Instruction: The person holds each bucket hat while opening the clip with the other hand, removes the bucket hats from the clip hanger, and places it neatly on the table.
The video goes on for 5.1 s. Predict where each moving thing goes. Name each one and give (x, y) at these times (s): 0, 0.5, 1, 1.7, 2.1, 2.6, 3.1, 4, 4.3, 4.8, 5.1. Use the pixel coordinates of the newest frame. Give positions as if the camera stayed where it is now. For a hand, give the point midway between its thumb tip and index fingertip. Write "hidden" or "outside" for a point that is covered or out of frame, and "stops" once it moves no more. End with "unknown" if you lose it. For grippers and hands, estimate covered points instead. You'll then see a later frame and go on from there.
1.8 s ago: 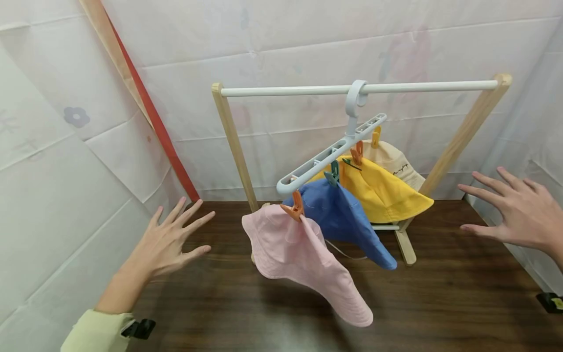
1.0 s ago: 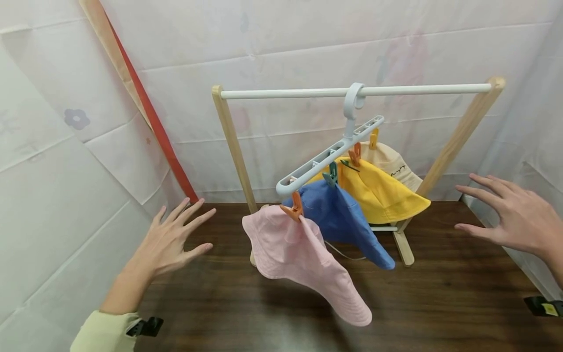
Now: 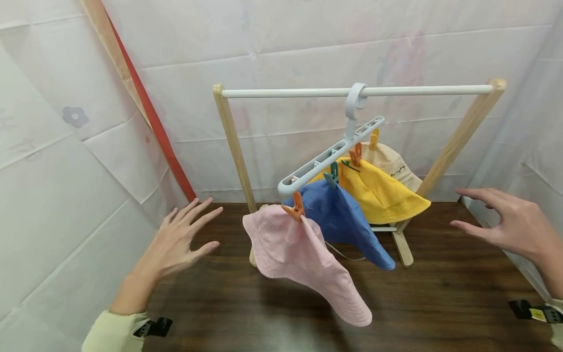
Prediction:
left hand: (213, 227) (215, 227) (215, 228) (217, 225) (220, 224) (224, 224) (227, 223) (233, 220) (236, 220) (239, 218) (244, 218)
right hand: (447, 211) (450, 210) (443, 206) (445, 200) (440, 199) (432, 200) (419, 203) (407, 209) (402, 209) (395, 209) (392, 210)

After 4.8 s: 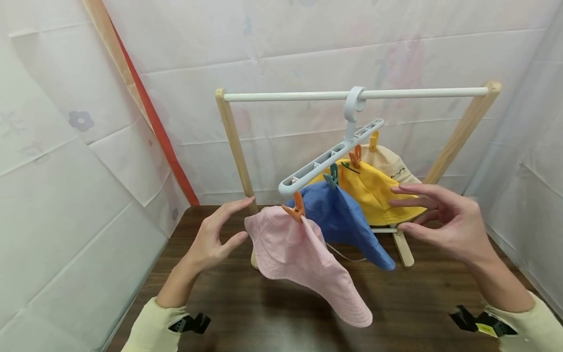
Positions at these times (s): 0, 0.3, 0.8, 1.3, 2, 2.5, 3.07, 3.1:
left hand: (241, 219) (246, 219) (251, 217) (257, 217) (264, 217) (270, 218) (273, 223) (273, 224)
right hand: (394, 209) (391, 210) (384, 212) (376, 212) (370, 212) (366, 213) (361, 216) (361, 216)

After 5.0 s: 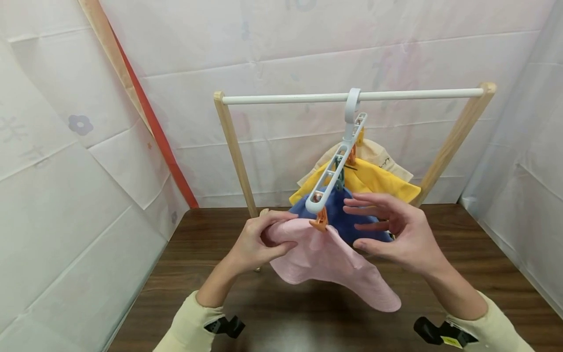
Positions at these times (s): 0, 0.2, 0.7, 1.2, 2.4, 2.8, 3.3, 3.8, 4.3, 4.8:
pink bucket hat: (326, 257) (327, 257) (330, 257) (333, 256) (336, 259) (337, 260) stops
left hand: (287, 235) (289, 235) (293, 236) (296, 236) (302, 240) stops
right hand: (348, 220) (346, 220) (343, 220) (339, 223) (334, 224) stops

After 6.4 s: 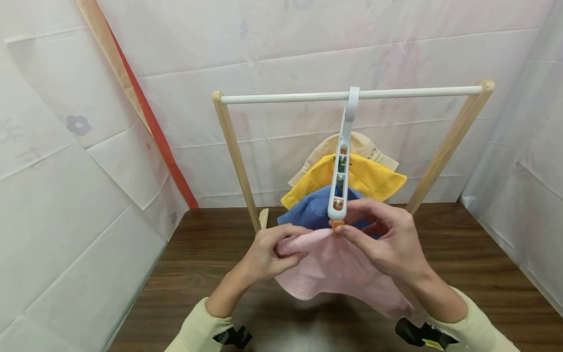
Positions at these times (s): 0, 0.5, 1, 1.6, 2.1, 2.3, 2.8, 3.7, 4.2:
pink bucket hat: (334, 266) (334, 267) (332, 267) (330, 267) (328, 268) (328, 268) (327, 268) (325, 266) (323, 265)

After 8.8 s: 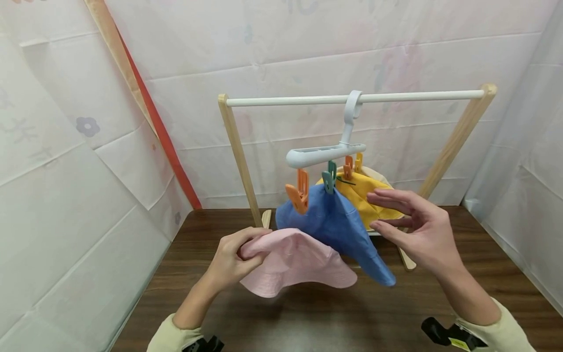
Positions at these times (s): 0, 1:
pink bucket hat: (293, 261) (282, 261)
left hand: (259, 245) (246, 245)

